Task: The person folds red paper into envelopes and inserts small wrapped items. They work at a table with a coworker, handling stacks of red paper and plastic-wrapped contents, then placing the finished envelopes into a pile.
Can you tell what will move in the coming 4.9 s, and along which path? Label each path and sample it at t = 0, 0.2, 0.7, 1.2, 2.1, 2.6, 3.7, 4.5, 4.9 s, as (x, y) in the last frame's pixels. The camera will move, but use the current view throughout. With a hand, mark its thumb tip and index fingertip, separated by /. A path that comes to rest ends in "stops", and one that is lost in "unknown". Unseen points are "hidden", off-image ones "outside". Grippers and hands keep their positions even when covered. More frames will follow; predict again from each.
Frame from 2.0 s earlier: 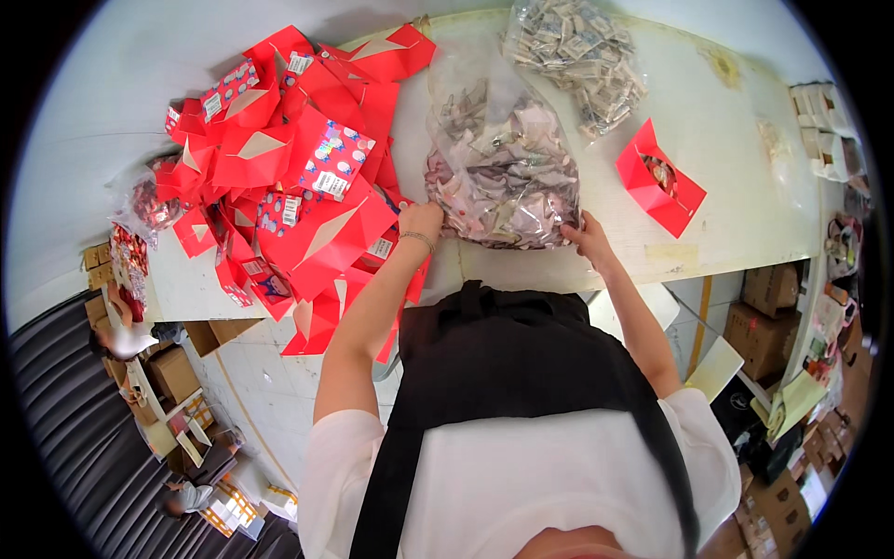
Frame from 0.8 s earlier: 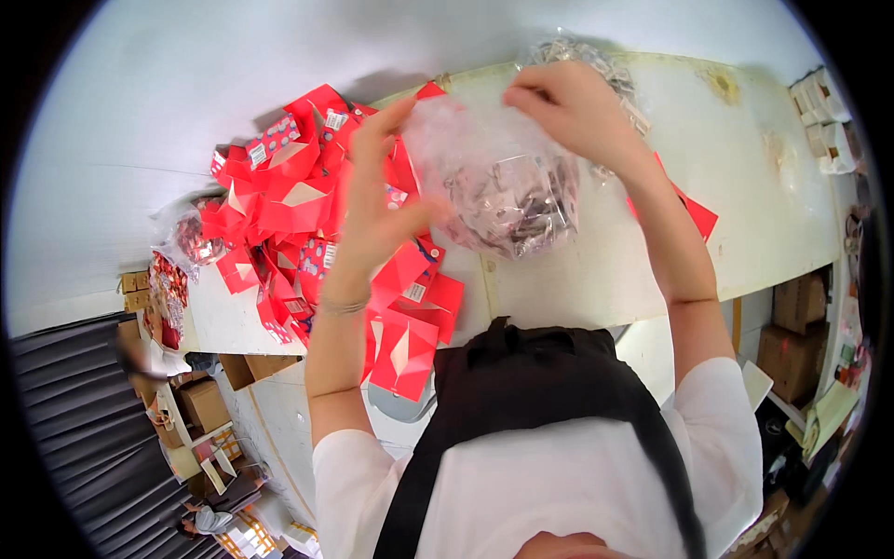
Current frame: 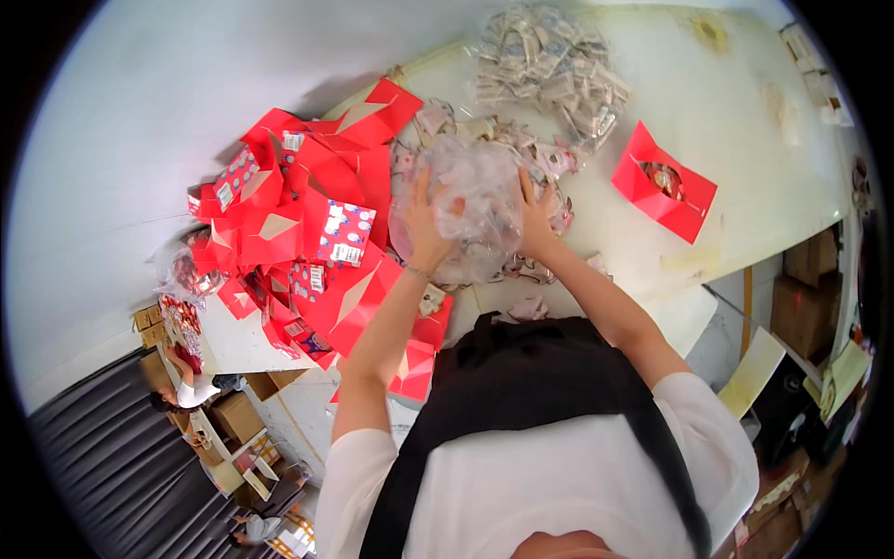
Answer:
clear plastic bag for pink packets: (468, 207) (460, 204) (277, 106) (334, 115) stops
clear plastic bag for beige packets: (549, 70) (549, 70) (549, 70) (551, 52) (665, 185) (604, 187) (356, 303) (422, 284) (427, 284)
red paper box with sweets inside: (664, 182) (664, 182) (664, 182) (700, 182) (709, 185) (715, 187) (715, 187) hidden hidden
left hand: (452, 200)/(438, 174) (431, 194)/(418, 166) (205, 152)/(208, 163) (503, 87)/(482, 63) (558, 241)/(561, 234) (578, 154)/(578, 112) (317, 319)/(340, 273) (516, 275)/(528, 267) (466, 284)/(482, 271)
right hand: (493, 235)/(487, 189) (521, 243)/(526, 193) (522, 243)/(538, 202) (645, 166)/(659, 155) (732, 107)/(733, 111) (656, 217)/(674, 186) (569, 306)/(590, 267) (547, 233)/(565, 202) (570, 369)/(579, 359)

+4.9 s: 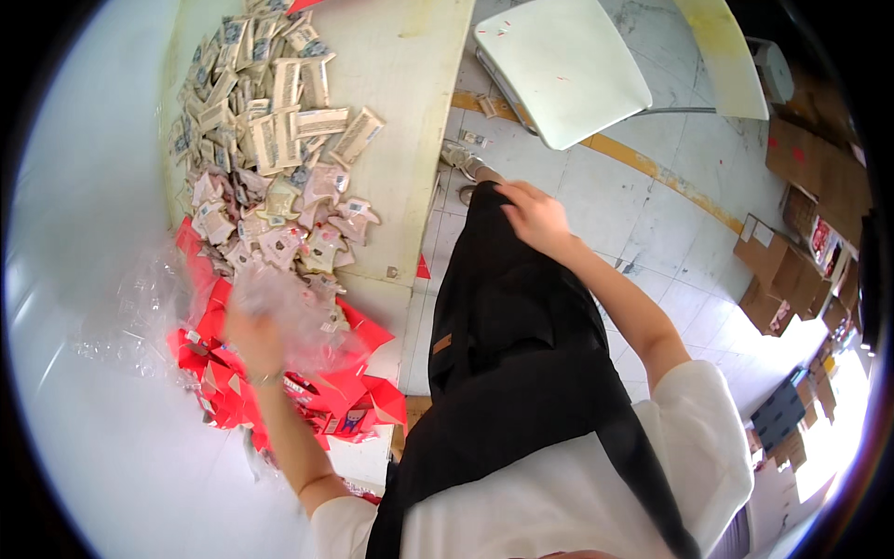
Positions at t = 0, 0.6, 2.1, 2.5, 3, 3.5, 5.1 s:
clear plastic bag for beige packets: (291, 319) (527, 368) (567, 133) (512, 99) (500, 107) (494, 118) (305, 188)
folded red paper box: hidden hidden (513, 239) (494, 233) (424, 281) (442, 298) (187, 330)
folded red paper box: hidden hidden (403, 268) (403, 268) (403, 268) (418, 272) (206, 205)
left hand: (262, 302)/(254, 280) (581, 371)/(609, 344) (499, 237)/(512, 247) (487, 232)/(479, 244) (425, 267)/(416, 274) (433, 270)/(436, 275) (201, 277)/(196, 268)
right hand: (509, 209)/(501, 191) (522, 338)/(494, 308) (532, 122)/(539, 119) (480, 89)/(487, 74) (482, 118)/(470, 111) (465, 131)/(461, 121) (212, 186)/(202, 170)

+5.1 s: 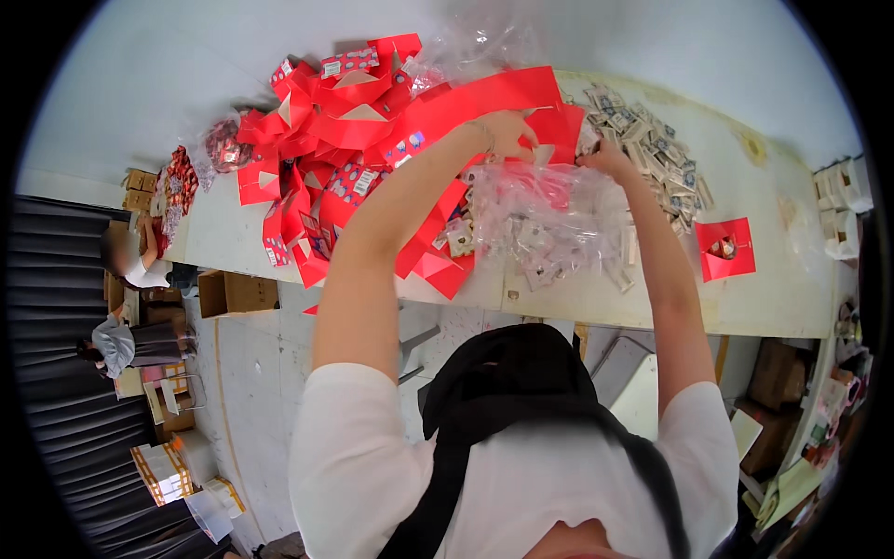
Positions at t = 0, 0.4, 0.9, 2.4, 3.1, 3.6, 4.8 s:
clear plastic bag for beige packets: (548, 221) (574, 213) (616, 250) (604, 422) (779, 279) (737, 211) (737, 211)
clear plastic bag for red packets: (223, 144) (223, 144) (223, 144) hidden (502, 91) (400, 66) (688, 207)
folded red paper box: (468, 115) (494, 120) hidden hidden hidden hidden hidden
folded red paper box: (545, 133) (568, 136) (571, 154) hidden hidden (550, 159) (578, 128)
left hand: (529, 155)/(529, 145) (458, 138)/(462, 127) (228, 169)/(215, 184) unknown
right hand: (581, 165)/(587, 149) (613, 155)/(616, 149) (663, 173)/(663, 180) (657, 456)/(655, 450) (828, 293)/(835, 292) (583, 184)/(586, 158) (817, 292)/(796, 245)

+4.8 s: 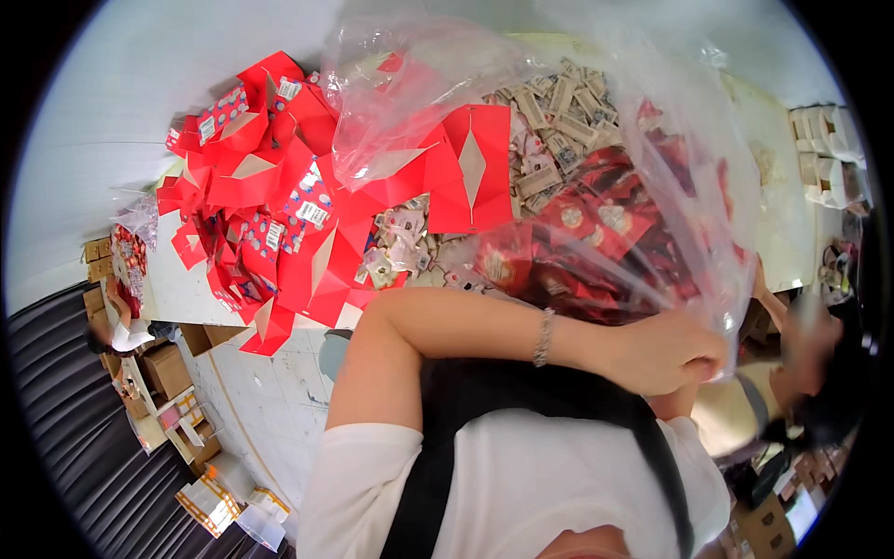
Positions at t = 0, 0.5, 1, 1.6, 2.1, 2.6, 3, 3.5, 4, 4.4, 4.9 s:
clear plastic bag for red packets: (636, 217) (666, 258) (673, 302) (649, 317) (604, 281) (553, 230) (555, 212) (531, 157) (549, 156) (520, 146) (501, 128)
folded red paper box: (469, 168) (469, 168) (460, 133) (433, 107) (433, 107) (433, 107) (433, 107) hidden hidden hidden hidden
left hand: (706, 370)/(703, 364) (618, 363)/(629, 352) (488, 185)/(501, 171) (547, 275)/(560, 270) (581, 290)/(594, 288) (561, 301)/(573, 299) (513, 331)/(514, 294) (488, 106)/(494, 95) (544, 133)/(565, 102) (486, 134)/(505, 111) (442, 43)/(451, 22)
right hand: (781, 345)/(770, 264) (763, 339)/(756, 291) (745, 432)/(757, 387) (746, 439)/(756, 410) (666, 238)/(658, 221) (657, 188)/(690, 166) (637, 183)/(636, 176) (536, 254)/(561, 230) (540, 227)/(574, 179) (494, 225)/(523, 167) (517, 224)/(570, 174)

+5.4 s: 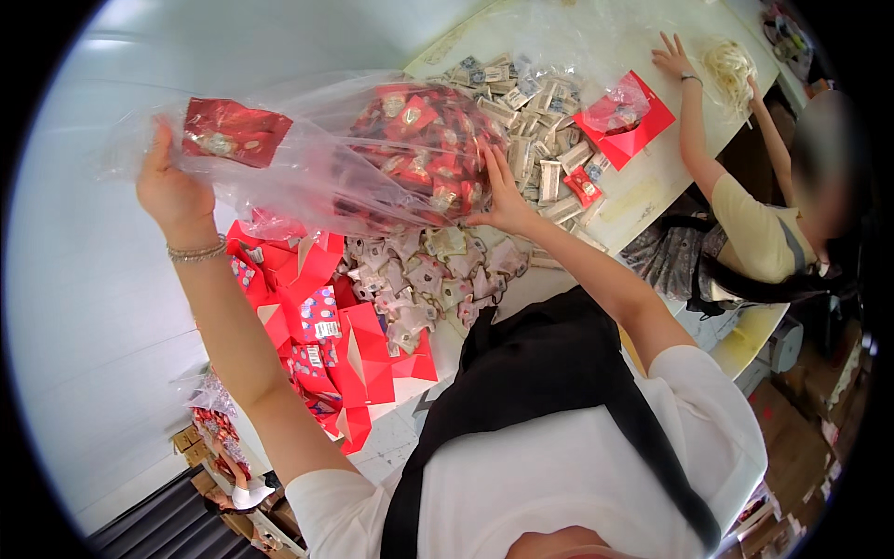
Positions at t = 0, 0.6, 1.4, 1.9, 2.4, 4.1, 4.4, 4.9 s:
clear plastic bag for red packets: (335, 154) (414, 181) (383, 179) (273, 148) (231, 158) (331, 87) (257, 56) (289, 72)
left hand: (153, 132)/(165, 117) (403, 142)/(388, 111) (323, 123)/(319, 116) (62, 122)/(77, 109) unknown
right hand: (468, 223)/(491, 146) (452, 207)/(448, 137) (468, 219)/(479, 149) (462, 227)/(476, 153) (453, 224)/(458, 157) outside (264, 31)/(265, 37) outside

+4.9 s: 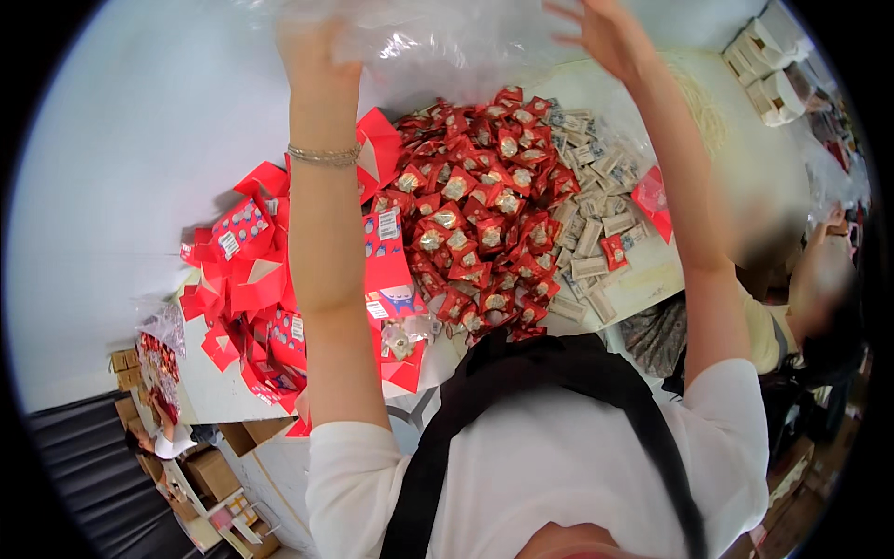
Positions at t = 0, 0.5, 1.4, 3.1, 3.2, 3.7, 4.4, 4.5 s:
clear plastic bag for red packets: (419, 39) (444, 109) hidden hidden hidden hidden hidden hidden
left hand: (378, 17)/outside (425, 173)/(439, 138) (483, 455)/(480, 451) (573, 452)/(580, 451) (575, 447)/(576, 447) (387, 435)/(363, 443) (477, 414)/(474, 402) (474, 411)/(470, 400)
right hand: outside (545, 105)/(556, 47) (575, 344)/(568, 314) (513, 370)/(487, 364) (501, 372)/(474, 371) (489, 359)/(470, 363) (466, 377)/(458, 376) (464, 380)/(456, 378)

